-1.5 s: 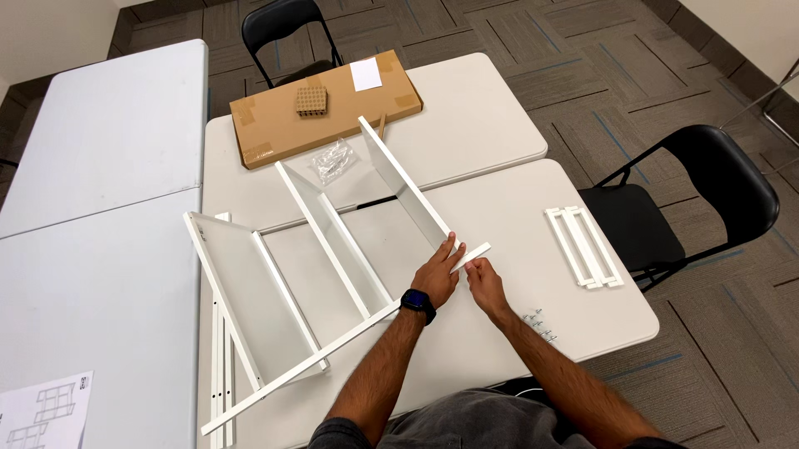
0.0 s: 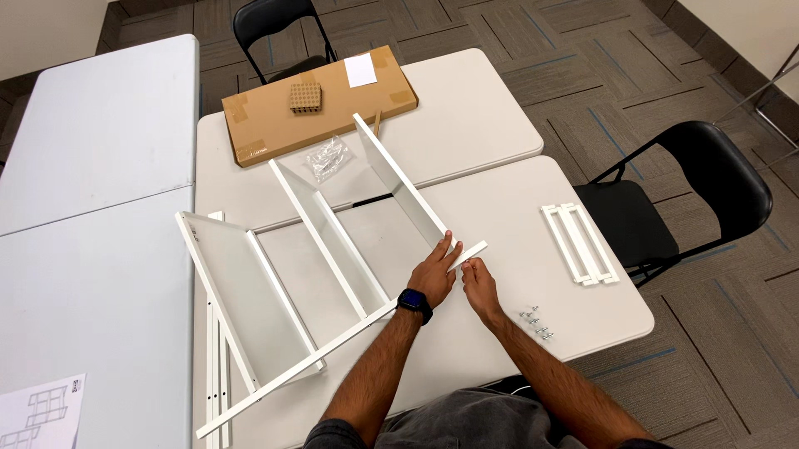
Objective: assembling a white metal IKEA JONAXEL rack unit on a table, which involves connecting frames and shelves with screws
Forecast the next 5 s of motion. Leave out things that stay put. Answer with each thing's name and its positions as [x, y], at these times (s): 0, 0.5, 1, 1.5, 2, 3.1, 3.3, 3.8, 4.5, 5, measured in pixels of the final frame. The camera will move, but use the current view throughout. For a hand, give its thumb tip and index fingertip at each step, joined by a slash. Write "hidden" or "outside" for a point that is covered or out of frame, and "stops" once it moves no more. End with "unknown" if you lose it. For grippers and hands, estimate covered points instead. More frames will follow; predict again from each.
small metal Allen key: hidden hidden hidden [498, 326] [498, 326] [499, 323] [496, 322] [490, 310] [473, 268] [471, 262]
right hand: [468, 263]/[462, 268] [471, 263]/[461, 271] [469, 261]/[465, 269] [472, 258]/[464, 269] [473, 260]/[462, 268] [505, 327]/[508, 326] [501, 328]/[506, 326] [490, 316]/[498, 319] [478, 273]/[473, 275] [477, 266]/[474, 272]

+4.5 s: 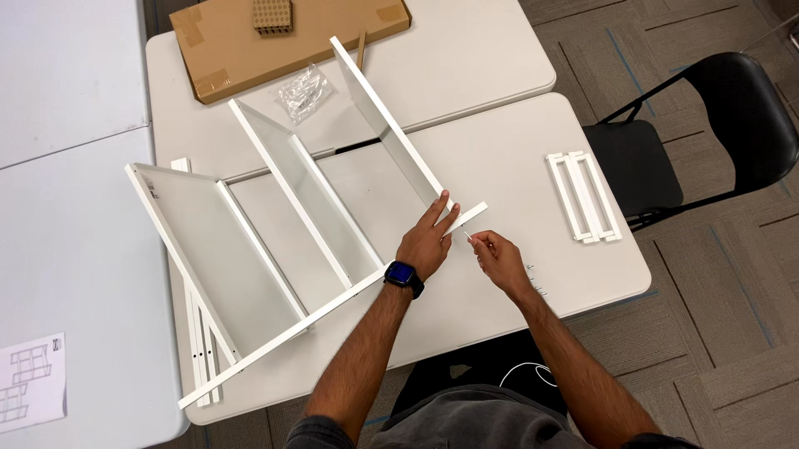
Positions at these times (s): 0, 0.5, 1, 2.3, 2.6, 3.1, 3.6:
right hand: [475, 241]/[470, 242] [474, 234]/[470, 239] [471, 234]/[468, 239] [481, 230]/[478, 228] stops

